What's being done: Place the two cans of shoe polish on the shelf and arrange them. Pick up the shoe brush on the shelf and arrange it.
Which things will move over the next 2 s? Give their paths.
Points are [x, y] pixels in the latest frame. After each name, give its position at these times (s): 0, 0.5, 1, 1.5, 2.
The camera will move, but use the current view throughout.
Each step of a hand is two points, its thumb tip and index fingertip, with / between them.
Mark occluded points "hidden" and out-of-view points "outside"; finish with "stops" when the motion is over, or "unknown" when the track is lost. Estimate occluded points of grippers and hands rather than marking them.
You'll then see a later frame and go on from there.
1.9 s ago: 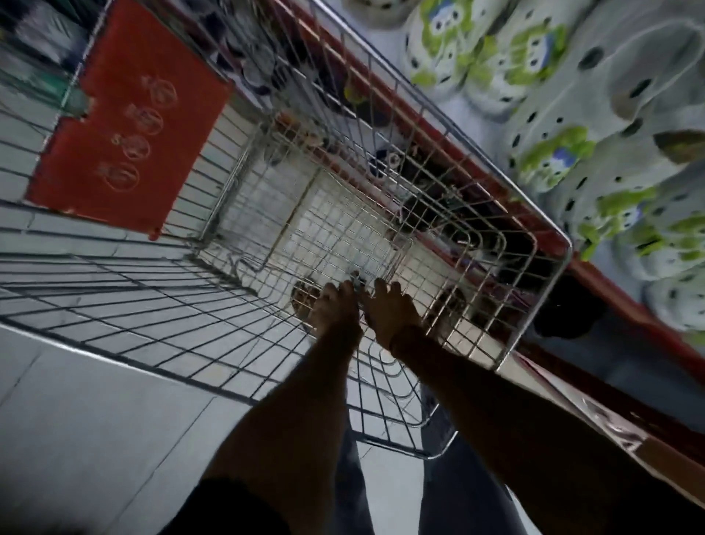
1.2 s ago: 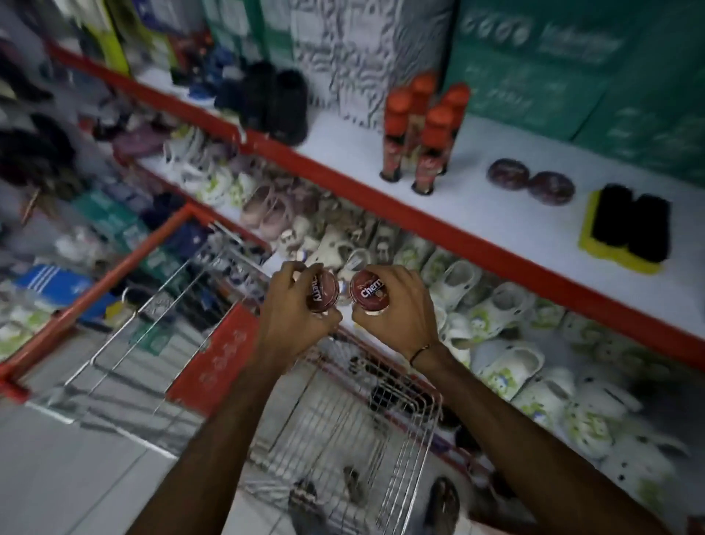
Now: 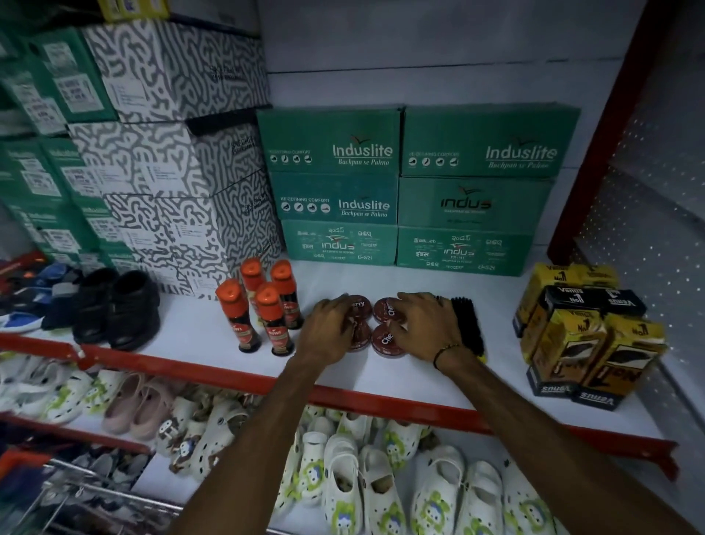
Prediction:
left hand: [343, 322]/[353, 298] [347, 327]/[362, 304] [347, 327]/[362, 305] [348, 321]/[363, 306] [432, 366]/[434, 320]
right hand: [391, 326]/[389, 305] [392, 329]/[386, 313] [391, 330]/[387, 314] [396, 317]/[390, 301] [456, 360]/[452, 323]

